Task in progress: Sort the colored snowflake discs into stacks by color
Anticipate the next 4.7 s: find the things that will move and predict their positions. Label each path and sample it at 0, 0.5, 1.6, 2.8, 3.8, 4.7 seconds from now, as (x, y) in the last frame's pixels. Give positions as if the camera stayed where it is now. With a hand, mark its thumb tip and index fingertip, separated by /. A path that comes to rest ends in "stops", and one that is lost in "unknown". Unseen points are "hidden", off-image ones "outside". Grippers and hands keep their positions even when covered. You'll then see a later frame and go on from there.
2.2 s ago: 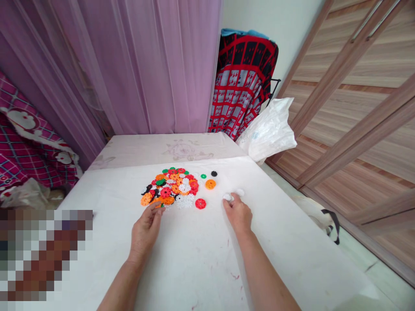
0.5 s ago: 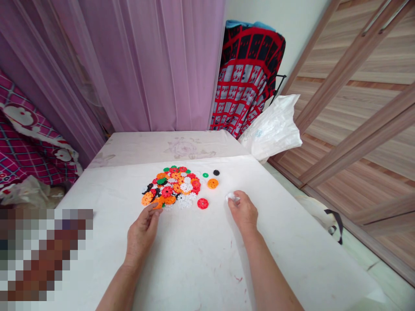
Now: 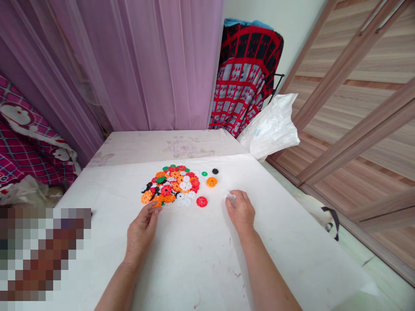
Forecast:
white snowflake disc: (191, 194) (191, 194) (191, 194) (228, 196) (229, 195) hidden
white snowflake disc: (187, 201) (187, 201) (187, 201) (187, 201) (187, 201) (229, 194)
right hand: (230, 198)/(230, 193) (227, 195)/(227, 189) (192, 195)/(192, 192) (226, 196)/(224, 193) (189, 205)/(189, 197) (228, 196)/(230, 191)

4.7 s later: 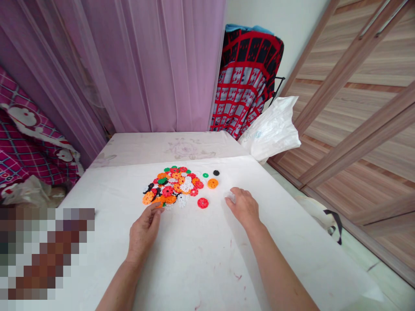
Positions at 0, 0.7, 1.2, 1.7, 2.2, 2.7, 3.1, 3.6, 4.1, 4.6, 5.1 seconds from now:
white snowflake disc: (182, 200) (182, 200) (179, 202) (237, 199) (236, 199) (235, 198) (228, 199) (230, 196) (230, 196) hidden hidden
white snowflake disc: hidden hidden hidden (179, 195) (179, 195) (179, 195) (179, 195) (180, 197) (179, 199) (212, 195) (234, 195)
right hand: (229, 197)/(231, 192) (205, 200)/(204, 200) (181, 206)/(183, 201) (235, 200)/(237, 193) (237, 200)/(237, 195) (239, 203)/(234, 203) (227, 200)/(223, 199) (182, 200)/(180, 192) (180, 203)/(181, 198) (209, 197)/(210, 186) (232, 197)/(234, 188)

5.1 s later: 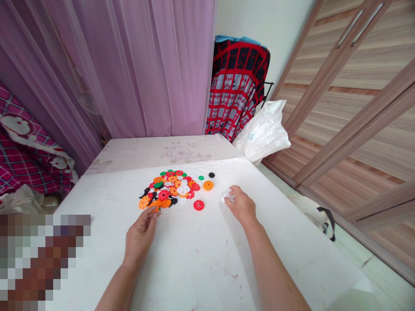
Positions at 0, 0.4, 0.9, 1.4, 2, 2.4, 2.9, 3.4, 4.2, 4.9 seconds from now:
white snowflake disc: hidden hidden (185, 184) (188, 188) (231, 195) (230, 196) (225, 197) (225, 197) hidden hidden
white snowflake disc: hidden hidden hidden hidden (182, 201) (182, 201) (182, 201) (184, 201) (193, 199) (230, 193)
right hand: (227, 198)/(229, 189) (230, 195)/(229, 189) (190, 188)/(190, 185) (189, 191)/(189, 184) (230, 197)/(228, 194) (230, 196)/(227, 194) (239, 192)/(232, 191) (189, 204)/(187, 203) (195, 202)/(194, 195) (230, 196)/(230, 189)

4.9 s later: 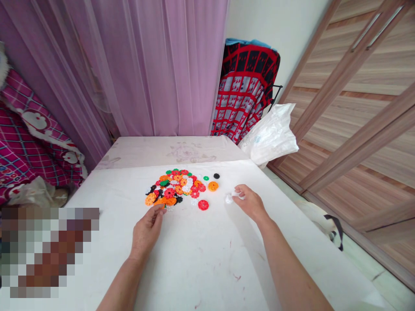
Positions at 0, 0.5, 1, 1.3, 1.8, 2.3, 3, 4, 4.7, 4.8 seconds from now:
white snowflake disc: (193, 202) (193, 202) (193, 202) (195, 202) (205, 197) (234, 196) (230, 198) stops
red snowflake disc: (169, 193) (169, 193) (169, 193) (169, 193) (169, 193) (169, 193) (169, 193) (169, 195) (184, 211) (186, 212)
left hand: (162, 212)/(163, 208) (162, 212)/(162, 208) (163, 212)/(163, 208) (162, 212)/(163, 207) (162, 212)/(163, 207) (162, 212)/(163, 208) (161, 211)/(161, 206) (171, 197)/(163, 190) (185, 214)/(182, 205) (185, 218)/(182, 207)
right hand: (235, 197)/(235, 191) (230, 199)/(227, 190) (228, 199)/(223, 193) (198, 204)/(198, 202) (204, 199)/(202, 194) (233, 197)/(231, 195) (210, 208)/(205, 210) (215, 208)/(212, 208) (212, 208)/(209, 209) (211, 210)/(207, 210)

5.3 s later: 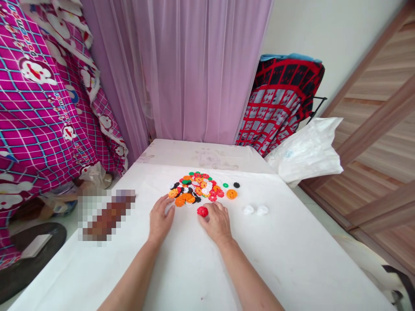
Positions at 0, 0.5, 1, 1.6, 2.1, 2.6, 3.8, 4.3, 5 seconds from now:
red snowflake disc: (202, 211) (202, 212) (219, 208) (221, 209) (221, 208) (220, 206) hidden hidden hidden
red snowflake disc: (202, 213) (202, 213) (202, 213) (202, 213) (202, 213) (203, 212) (221, 207) stops
right hand: (202, 214)/(203, 209) (203, 215)/(202, 207) (215, 209)/(220, 200) (220, 213)/(223, 203) (221, 212)/(222, 203) (204, 216)/(205, 210) (222, 210)/(224, 203) (224, 198)/(222, 194) (221, 196)/(222, 192)

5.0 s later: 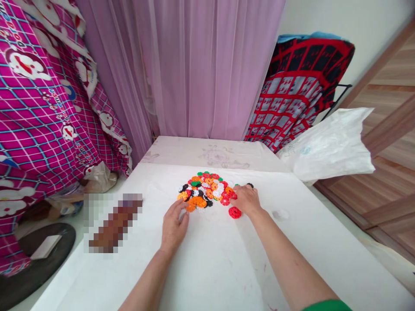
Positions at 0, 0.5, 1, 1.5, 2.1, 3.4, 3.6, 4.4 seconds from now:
red snowflake disc: (233, 194) (244, 199) (238, 210) (235, 211) hidden hidden hidden hidden
red snowflake disc: (225, 200) (225, 200) (225, 200) (225, 200) (224, 200) (235, 211) stops
right hand: (234, 198)/(234, 193) (240, 202)/(242, 194) (237, 215)/(238, 209) (235, 215)/(236, 210) (222, 203)/(226, 198) (239, 212)/(238, 205) (245, 213)/(240, 207) (228, 194)/(222, 186)

